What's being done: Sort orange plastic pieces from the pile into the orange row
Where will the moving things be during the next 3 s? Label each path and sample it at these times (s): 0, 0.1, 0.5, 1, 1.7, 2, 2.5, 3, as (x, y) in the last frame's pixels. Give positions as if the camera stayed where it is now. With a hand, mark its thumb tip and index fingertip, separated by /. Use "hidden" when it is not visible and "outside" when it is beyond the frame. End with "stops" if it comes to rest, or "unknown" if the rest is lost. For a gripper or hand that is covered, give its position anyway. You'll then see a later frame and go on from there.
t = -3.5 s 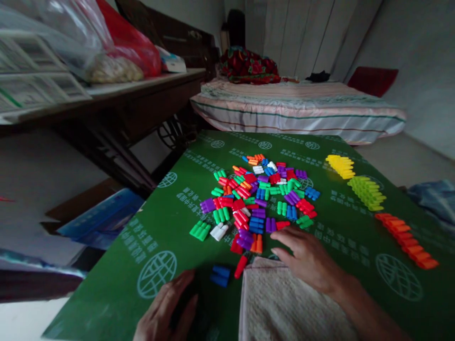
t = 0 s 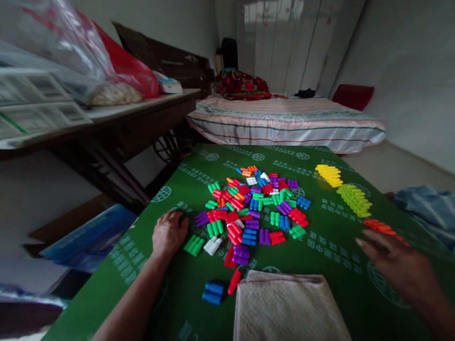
orange ridged plastic piece: (227, 196) (227, 196) (227, 196) (227, 196) (227, 196) (236, 199) (250, 203) (268, 209)

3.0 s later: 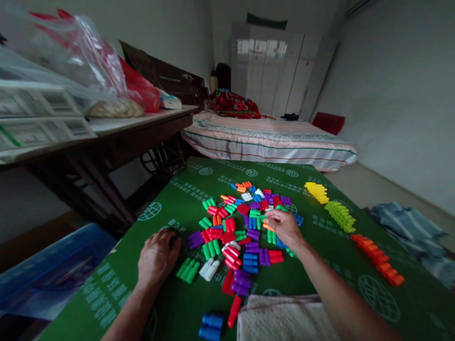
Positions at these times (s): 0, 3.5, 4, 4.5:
orange ridged plastic piece: (269, 226) (394, 261) (399, 272) hidden
right hand: (264, 220)/(262, 218) (390, 262)/(395, 248) unknown

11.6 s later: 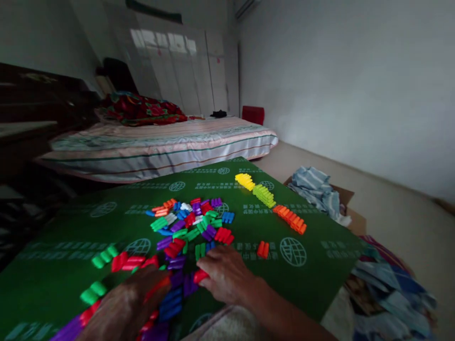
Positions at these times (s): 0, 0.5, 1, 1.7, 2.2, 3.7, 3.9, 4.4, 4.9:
orange ridged plastic piece: (301, 228) (301, 228) (300, 222) (315, 228) (315, 229) hidden hidden (314, 238) (313, 229)
orange ridged plastic piece: (159, 285) (193, 271) (217, 266) (270, 234) (292, 225) (298, 216) stops
left hand: (167, 283)/(165, 293) (197, 272)/(200, 267) (216, 272)/(220, 270) (262, 244)/(264, 245) (287, 239)/(287, 237) (292, 240)/(293, 242) (293, 240)/(293, 242) (294, 241)/(294, 245) (296, 246)/(296, 250)
right hand: (200, 284)/(204, 276) (306, 227)/(306, 218) (300, 224)/(299, 214) (317, 234)/(319, 226) (298, 246)/(297, 232) (298, 223)/(302, 207) (298, 223)/(303, 207) (312, 231)/(316, 219) (317, 237)/(318, 228)

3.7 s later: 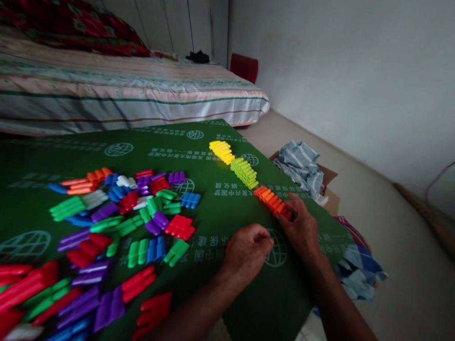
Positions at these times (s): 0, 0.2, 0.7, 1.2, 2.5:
orange ridged plastic piece: hidden hidden (296, 234) (296, 223) (287, 215)
left hand: (272, 241)/(272, 242) (272, 242)/(272, 243) (275, 245)/(274, 249) (277, 256)/(276, 259) (282, 269)/(278, 276)
right hand: (280, 214)/(288, 194) (280, 214)/(288, 194) (297, 226)/(302, 210) (301, 233)/(302, 221) (290, 221)/(292, 206)

